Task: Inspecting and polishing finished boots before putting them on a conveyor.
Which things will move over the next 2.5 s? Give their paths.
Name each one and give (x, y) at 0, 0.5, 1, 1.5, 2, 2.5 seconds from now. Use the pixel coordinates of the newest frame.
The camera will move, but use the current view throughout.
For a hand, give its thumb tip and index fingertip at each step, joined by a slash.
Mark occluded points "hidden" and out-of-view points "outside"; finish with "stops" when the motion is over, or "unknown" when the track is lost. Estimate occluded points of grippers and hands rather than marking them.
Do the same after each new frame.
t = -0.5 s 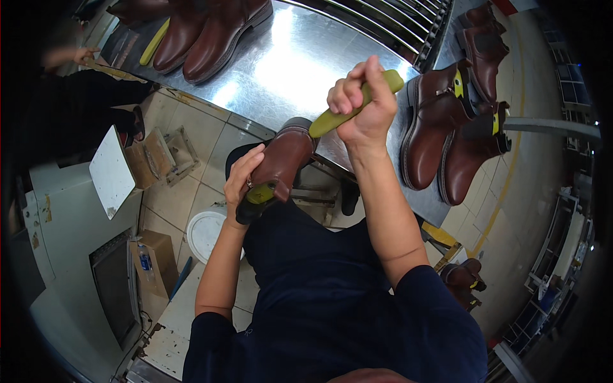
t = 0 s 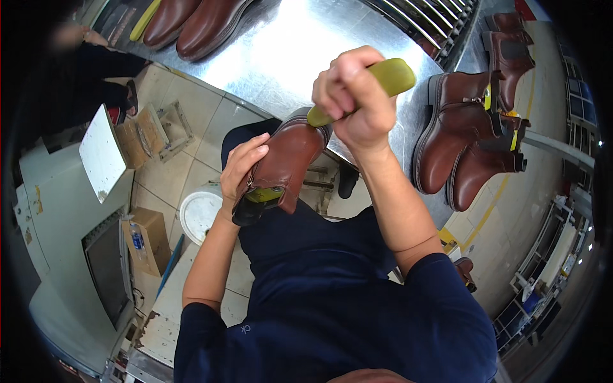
brown leather ankle boot: (283, 165) (285, 169) (279, 156) (260, 149) (281, 158) (289, 162)
olive-green polishing stick: (362, 92) (365, 90) (378, 91) (359, 67) (349, 85) (375, 98)
left hand: (283, 177)/(264, 147) (279, 180)/(265, 146) (286, 177)/(265, 139) (265, 160)/(249, 138) (294, 175)/(269, 142) (297, 181)/(277, 146)
right hand: (350, 60)/(337, 76) (360, 55)/(347, 78) (378, 55)/(361, 76) (350, 30)/(333, 53) (344, 57)/(333, 72) (383, 69)/(371, 71)

